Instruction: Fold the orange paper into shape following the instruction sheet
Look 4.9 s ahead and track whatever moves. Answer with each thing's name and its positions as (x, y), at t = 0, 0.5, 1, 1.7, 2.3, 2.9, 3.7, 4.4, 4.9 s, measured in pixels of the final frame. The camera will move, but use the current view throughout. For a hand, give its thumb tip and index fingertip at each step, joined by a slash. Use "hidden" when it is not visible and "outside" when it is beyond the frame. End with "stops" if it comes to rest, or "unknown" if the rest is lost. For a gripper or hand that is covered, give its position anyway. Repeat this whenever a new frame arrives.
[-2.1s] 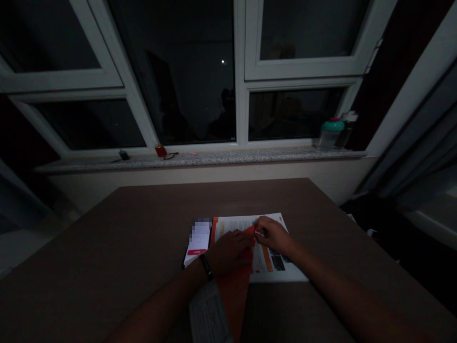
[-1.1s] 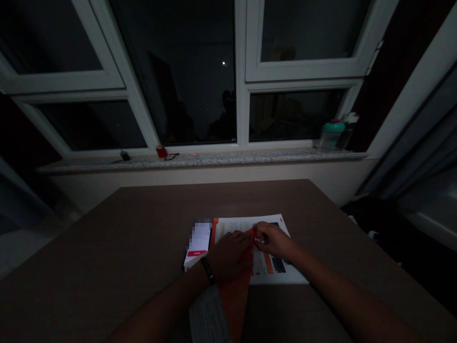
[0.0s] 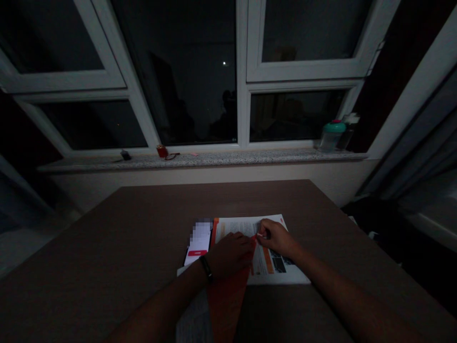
orange printed paper: (221, 291) (219, 292) (220, 291) (221, 290) (222, 290) (224, 289) (225, 289) (232, 280) (233, 280)
small pink creasing tool: (260, 235) (262, 230) (265, 227) (257, 240) (259, 233) (258, 231) (258, 247) (259, 246) (257, 235)
left hand: (251, 265)/(255, 254) (252, 265)/(257, 253) (253, 268)/(260, 249) (255, 274)/(259, 252) (251, 264)/(259, 244) (251, 268)/(255, 246) (252, 267)/(255, 246) (250, 263)/(254, 235) (250, 262)/(253, 240)
right hand: (260, 237)/(264, 236) (263, 231)/(265, 232) (265, 229)/(268, 229) (259, 245)/(260, 249) (262, 233)/(263, 237) (261, 231)/(262, 236) (257, 248)/(260, 252) (257, 247)/(258, 250) (259, 235)/(260, 237)

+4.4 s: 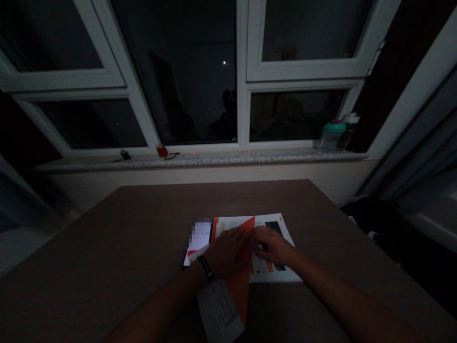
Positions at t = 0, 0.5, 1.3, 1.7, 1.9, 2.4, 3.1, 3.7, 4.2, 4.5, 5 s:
orange printed paper: (231, 280) (232, 279) (235, 274) (236, 273) (236, 273) (236, 273) (236, 255) (236, 250) (237, 239) stops
small pink creasing tool: (258, 246) (256, 235) (256, 237) (257, 230) (257, 234) (258, 231) (258, 246) (257, 230) (259, 248) (256, 232) (258, 245)
left hand: (250, 262)/(253, 235) (249, 262)/(252, 240) (246, 258)/(252, 237) (249, 258)/(253, 239) (249, 257)/(252, 239) (250, 258)/(252, 241) (245, 252)/(251, 238) (247, 262)/(251, 238) (248, 259)/(252, 237) (249, 264)/(252, 238) (247, 260)/(252, 238)
right hand: (256, 247)/(257, 250) (258, 235)/(259, 237) (258, 240)/(258, 243) (259, 234)/(260, 238) (259, 238)/(259, 240) (260, 232)/(260, 235) (259, 248)/(261, 250) (259, 234)/(261, 237) (257, 248)/(259, 252) (258, 234)/(259, 237) (257, 247)/(258, 249)

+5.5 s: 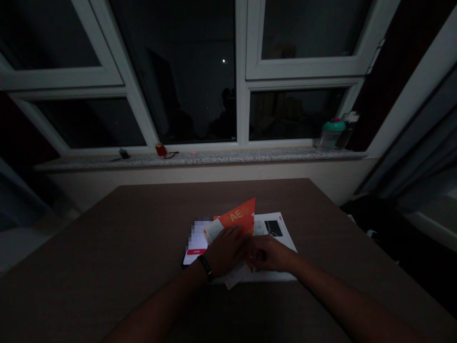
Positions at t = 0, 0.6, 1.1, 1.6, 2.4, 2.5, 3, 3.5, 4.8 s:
orange printed paper: (236, 236) (236, 235) (239, 235) (243, 238) (245, 244) (243, 247) (243, 247) (246, 248) (252, 250)
small pink creasing tool: hidden hidden (261, 234) (264, 230) (267, 226) (267, 225) (268, 224) (267, 226) (265, 226)
left hand: (247, 250)/(251, 238) (246, 249)/(248, 236) (243, 248)/(247, 235) (241, 245)/(245, 234) (241, 242)/(244, 235) (240, 242)/(243, 234) (242, 245)/(242, 237) (249, 263)/(248, 237) (248, 261)/(254, 238)
right hand: (255, 261)/(257, 260) (255, 262)/(258, 262) (262, 236)/(263, 237) (263, 233)/(265, 233) (266, 229)/(267, 228) (267, 229)/(268, 229) (267, 228)/(268, 227) (265, 228)/(267, 228) (266, 222)/(269, 224)

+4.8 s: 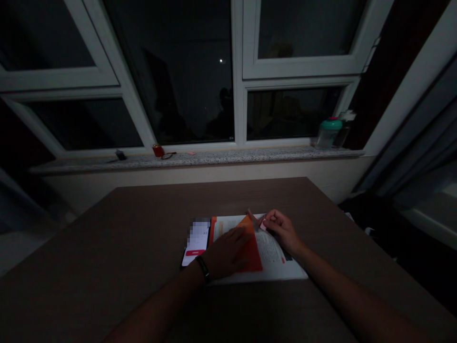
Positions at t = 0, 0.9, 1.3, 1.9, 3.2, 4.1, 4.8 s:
small pink creasing tool: (264, 226) (249, 213) (254, 229) (250, 231) (248, 231) (247, 232) (246, 234)
left hand: (247, 262)/(253, 238) (253, 261)/(261, 242) (249, 260)/(257, 239) (243, 248)/(249, 236) (247, 255)/(252, 232) (248, 258)/(251, 232) (245, 260)/(248, 234)
right hand: (265, 222)/(268, 223) (261, 222)/(256, 215) (264, 235)/(258, 226) (259, 246)/(251, 230) (261, 259)/(249, 229) (260, 262)/(249, 232) (261, 261)/(249, 235)

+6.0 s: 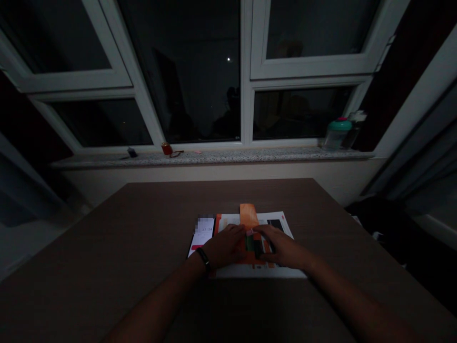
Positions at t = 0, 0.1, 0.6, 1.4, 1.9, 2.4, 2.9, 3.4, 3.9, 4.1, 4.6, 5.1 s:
small pink creasing tool: (250, 232) (250, 232) (250, 231) (250, 230) (250, 229) (251, 226) (262, 235) (264, 245) (262, 239) (262, 239) (263, 243) (264, 251)
right hand: (263, 259)/(253, 232) (264, 259)/(253, 232) (265, 261)/(254, 230) (263, 252)/(254, 230) (266, 260)/(254, 228) (263, 245)/(255, 224) (263, 237)/(262, 234) (269, 250)/(269, 247) (263, 240)/(266, 239) (261, 242)/(266, 239) (264, 248)/(269, 244) (265, 259)/(271, 253)

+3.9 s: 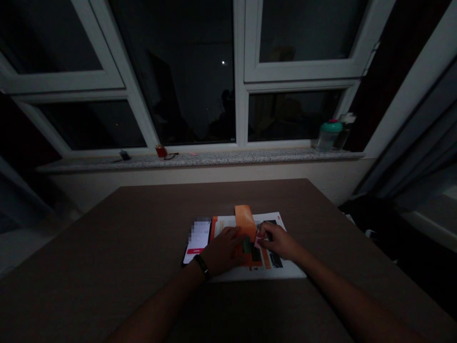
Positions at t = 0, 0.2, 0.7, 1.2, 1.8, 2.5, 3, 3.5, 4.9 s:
small pink creasing tool: (258, 241) (259, 241) (260, 245) (261, 253) (261, 242) (260, 247) (259, 250) (260, 233) (259, 241)
left hand: (245, 262)/(248, 238) (245, 262)/(248, 238) (244, 263)/(249, 238) (245, 261)/(248, 237) (243, 259)/(249, 238) (248, 259)/(251, 243) (249, 260)/(251, 243) (247, 259)/(253, 242) (250, 265)/(257, 253)
right hand: (260, 241)/(263, 241) (258, 244)/(263, 241) (261, 250)/(266, 246) (261, 261)/(268, 255) (260, 245)/(263, 242) (262, 253)/(265, 249) (261, 257)/(264, 252) (261, 236)/(264, 235) (261, 245)/(264, 244)

